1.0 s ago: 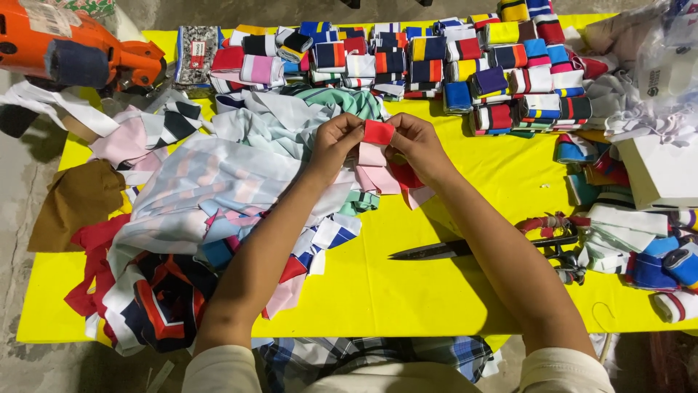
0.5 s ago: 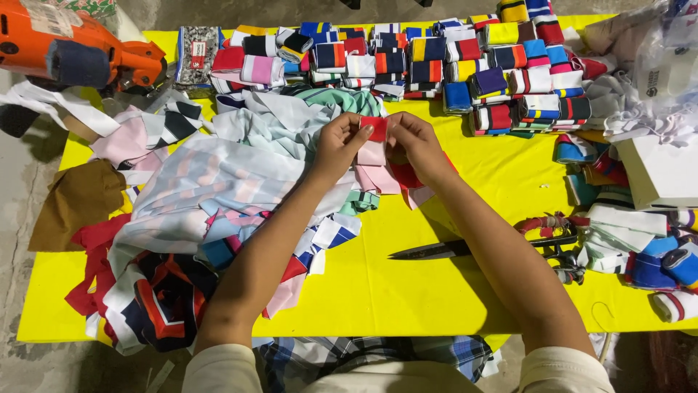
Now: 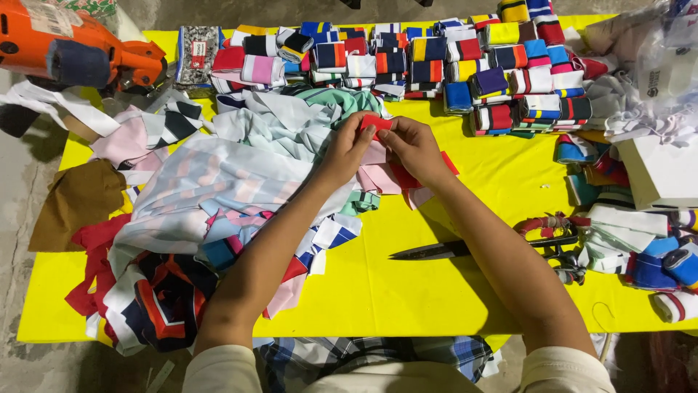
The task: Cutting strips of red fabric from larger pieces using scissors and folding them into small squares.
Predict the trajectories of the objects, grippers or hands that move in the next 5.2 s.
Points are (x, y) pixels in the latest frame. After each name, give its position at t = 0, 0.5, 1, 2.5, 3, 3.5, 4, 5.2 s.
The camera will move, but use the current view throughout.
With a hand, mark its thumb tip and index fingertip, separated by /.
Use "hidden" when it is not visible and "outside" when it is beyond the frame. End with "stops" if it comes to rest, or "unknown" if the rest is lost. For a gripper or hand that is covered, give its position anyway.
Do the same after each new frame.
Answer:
left hand: (373, 125)/(379, 117) (368, 126)/(372, 128) (367, 125)/(372, 125) (357, 125)/(368, 122) (369, 127)/(373, 129) stops
right hand: (382, 129)/(381, 132) (379, 135)/(374, 136) (382, 133)/(375, 132) (383, 131)/(380, 120) (378, 137)/(374, 117) (378, 140)/(376, 117) (380, 138)/(374, 130) (388, 132)/(385, 121)

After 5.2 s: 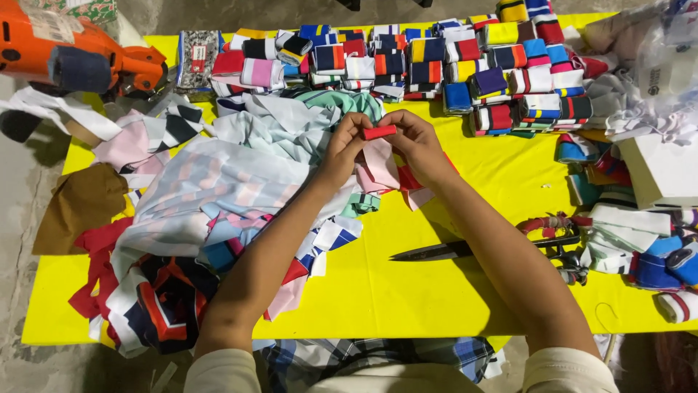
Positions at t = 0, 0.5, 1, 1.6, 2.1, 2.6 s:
right hand: (386, 134)/(382, 123) (381, 132)/(377, 124) (379, 132)/(381, 120) (383, 124)/(377, 142) (375, 131)/(372, 137) (377, 134)/(372, 135)

